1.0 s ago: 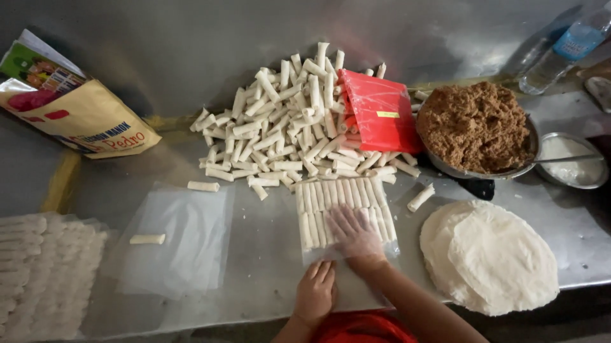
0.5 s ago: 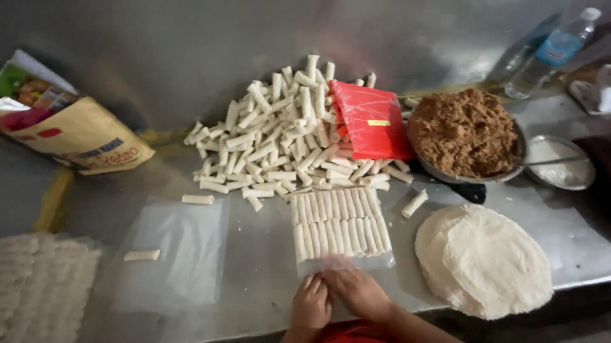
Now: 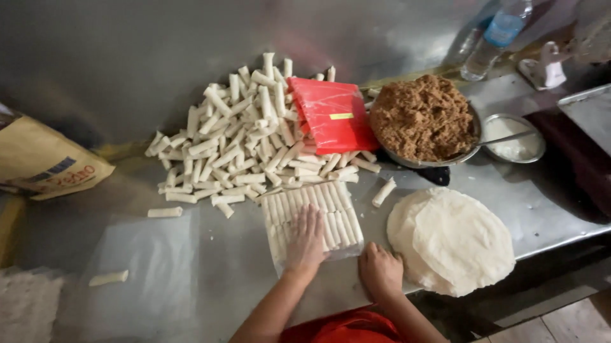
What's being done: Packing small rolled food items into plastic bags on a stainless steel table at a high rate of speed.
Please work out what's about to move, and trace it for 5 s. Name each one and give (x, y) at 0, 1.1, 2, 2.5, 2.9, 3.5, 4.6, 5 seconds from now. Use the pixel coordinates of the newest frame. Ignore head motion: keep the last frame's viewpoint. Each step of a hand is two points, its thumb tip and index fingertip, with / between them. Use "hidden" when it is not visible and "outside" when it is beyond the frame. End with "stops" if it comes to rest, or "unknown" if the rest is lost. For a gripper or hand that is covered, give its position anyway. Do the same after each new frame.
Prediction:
clear plastic bag of spring rolls: (311, 224) (315, 223) (316, 237) (325, 242) (323, 241) (331, 253) (334, 244) (333, 238)
left hand: (329, 253)/(321, 210) (358, 244)/(329, 200) (349, 261)/(339, 217) (362, 310)/(365, 299) (340, 273)/(344, 269) (333, 225)/(328, 202) (372, 224)/(360, 198) (341, 291)/(340, 269)
right hand: (358, 254)/(370, 258) (372, 250)/(372, 254) (366, 295)/(374, 295) (366, 318)/(356, 295) (330, 260)/(327, 235) (322, 238)/(329, 210) (373, 294)/(370, 289) (398, 270)/(392, 246)

